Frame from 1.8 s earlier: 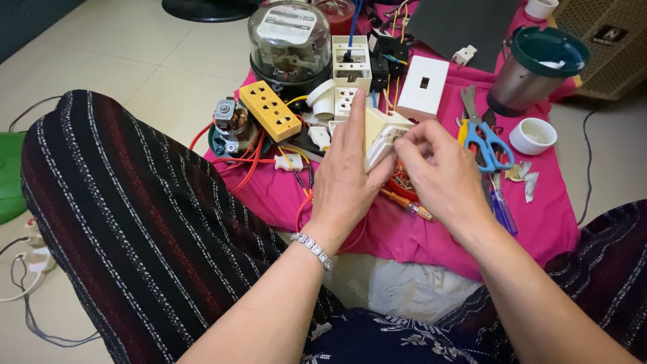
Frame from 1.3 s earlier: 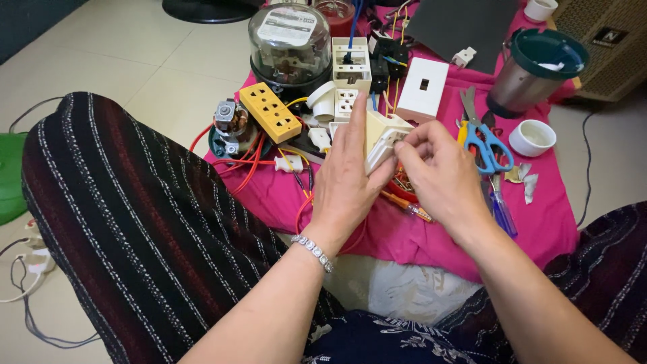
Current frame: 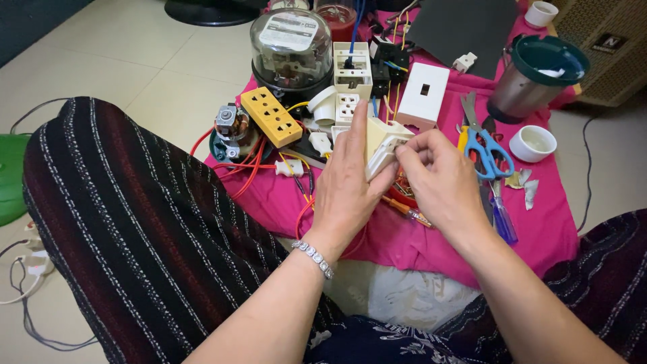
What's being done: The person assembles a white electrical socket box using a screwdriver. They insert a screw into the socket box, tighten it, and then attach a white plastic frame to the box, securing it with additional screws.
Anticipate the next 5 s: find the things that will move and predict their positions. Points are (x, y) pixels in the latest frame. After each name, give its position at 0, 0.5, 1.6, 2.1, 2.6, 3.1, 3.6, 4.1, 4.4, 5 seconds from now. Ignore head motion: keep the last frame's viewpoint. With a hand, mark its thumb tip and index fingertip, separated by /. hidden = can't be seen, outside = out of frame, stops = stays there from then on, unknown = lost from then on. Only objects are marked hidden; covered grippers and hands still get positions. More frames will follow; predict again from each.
white socket box with faceplate: (382, 149) (362, 157) (361, 156) (362, 156) (361, 155) (361, 157) (362, 158) (363, 157) (358, 155) (316, 152)
long red-handled screwdriver: hidden hidden (441, 162) (441, 162) (441, 162) (441, 162) (441, 162) (441, 162) (441, 162) (464, 165)
left hand: (393, 168)/(360, 103) (378, 144)/(320, 109) (372, 134)/(324, 115) (373, 135)/(324, 115) (373, 132)/(325, 113) (373, 131)/(333, 118) (370, 137)/(342, 128) (370, 139)/(348, 129) (375, 139)/(344, 127) (330, 144)/(300, 126)
right hand: (404, 152)/(407, 156) (408, 146)/(415, 143) (370, 172)/(384, 135) (370, 172)/(383, 135) (373, 172)/(384, 137) (373, 172)/(384, 137) (371, 173)/(383, 135) (371, 175)/(382, 134) (417, 149)/(421, 138) (467, 176)/(468, 169)

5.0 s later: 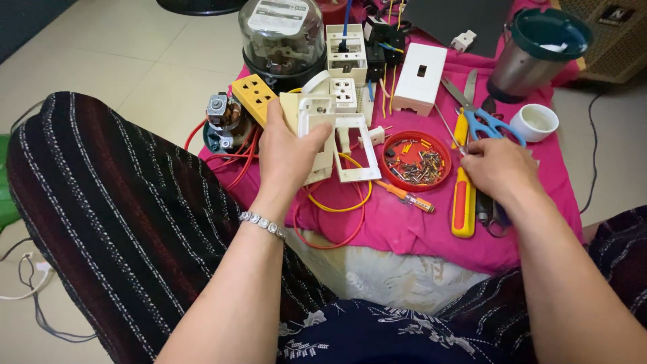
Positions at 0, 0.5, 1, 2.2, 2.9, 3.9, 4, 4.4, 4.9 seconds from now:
white socket box with faceplate: (309, 136) (312, 134) (314, 134) (320, 123) (330, 122) stops
long red-handled screwdriver: (460, 146) (480, 133) (442, 154) (462, 146) (471, 154) (457, 168) (455, 171) (452, 172) (447, 172)
left hand: (324, 129)/(293, 110) (322, 126)/(305, 110) (326, 130)/(304, 112) (335, 132)/(309, 111) (339, 136)/(318, 118) stops
right hand: (469, 160)/(470, 152) (481, 148)/(488, 135) (450, 169)/(449, 153) (462, 173)/(463, 157) (476, 176)/(476, 155) (471, 163)/(463, 200) (459, 176)/(456, 174) (467, 176)/(462, 204) (458, 180)/(452, 190)

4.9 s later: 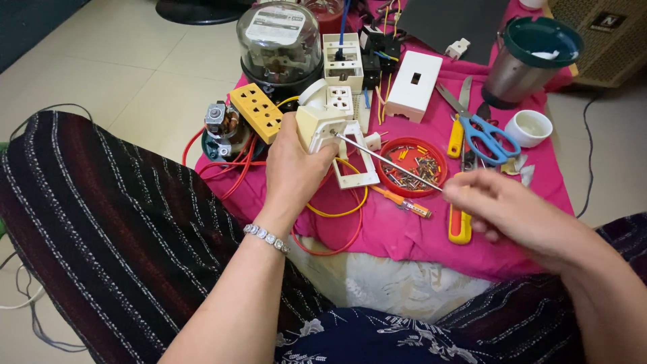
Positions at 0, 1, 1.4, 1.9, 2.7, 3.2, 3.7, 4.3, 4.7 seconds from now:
right hand: (450, 188)/(445, 198) (459, 201)/(464, 194) (456, 198)/(465, 190) (460, 199)/(463, 189) (452, 203)/(457, 187) (457, 204)/(462, 189) (457, 199)/(461, 196) (458, 196)/(456, 201) (457, 199)/(461, 193)

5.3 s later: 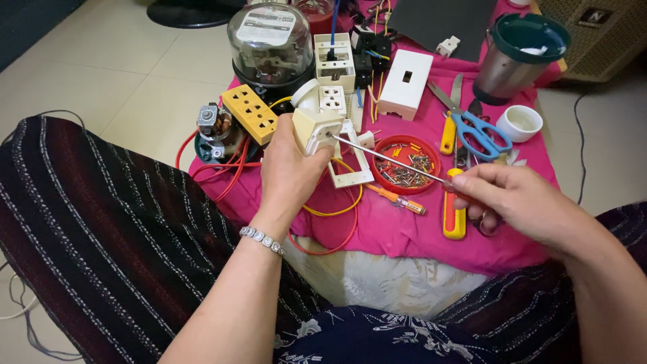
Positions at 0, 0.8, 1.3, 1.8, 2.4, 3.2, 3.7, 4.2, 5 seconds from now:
right hand: (459, 178)/(459, 204) (453, 193)/(452, 189) (452, 192)/(450, 188) (452, 195)/(453, 189) (451, 183)/(448, 210) (436, 201)/(442, 192) (441, 198)/(443, 186) (440, 205)/(440, 187) (449, 178)/(444, 216)

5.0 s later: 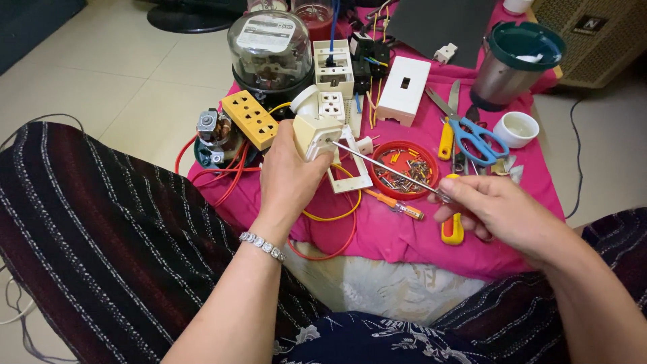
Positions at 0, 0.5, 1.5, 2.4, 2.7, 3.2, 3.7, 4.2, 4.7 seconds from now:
white socket box with faceplate: (317, 140) (317, 138) (316, 138) (316, 138) (311, 131) stops
long red-handled screwdriver: (426, 187) (423, 185) (425, 183) (424, 186) (423, 180) (413, 187) (409, 193) (407, 194) (404, 195)
left hand: (327, 155)/(304, 137) (327, 153)/(302, 135) (325, 153)/(302, 133) (327, 152)/(302, 135) (326, 145)/(299, 128) (321, 145)/(295, 123) (322, 147)/(300, 117) stops
right hand: (445, 182)/(441, 220) (445, 187)/(430, 195) (446, 185)/(436, 187) (442, 197)/(434, 200) (439, 193)/(421, 177) (431, 197)/(409, 183) (439, 196)/(405, 189) (435, 194)/(399, 189) (431, 197)/(396, 195)

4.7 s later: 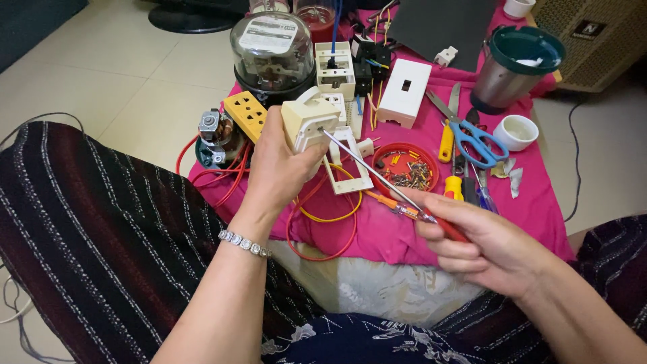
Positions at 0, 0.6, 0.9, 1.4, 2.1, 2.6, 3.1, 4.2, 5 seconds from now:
white socket box with faceplate: (309, 127) (314, 135) (314, 136) (315, 137) (297, 117) (321, 142) (362, 152) (386, 162) (358, 191)
long red-handled screwdriver: (403, 197) (401, 196) (397, 199) (397, 201) (392, 184) (381, 183) (420, 147) (435, 151) (399, 158)
left hand: (322, 145)/(301, 116) (329, 151)/(300, 128) (327, 150)/(301, 128) (328, 151)/(304, 130) (319, 133)/(288, 114) (293, 129)/(308, 116) (320, 133)/(314, 136) (383, 191)/(367, 156) (348, 151)/(348, 154)
right hand: (430, 199)/(395, 197) (420, 208)/(398, 205) (409, 209)/(383, 211) (410, 206)/(384, 218) (407, 188)/(384, 216) (366, 176)/(351, 172) (398, 139)/(407, 149) (408, 145)/(410, 134) (378, 170)/(371, 146)

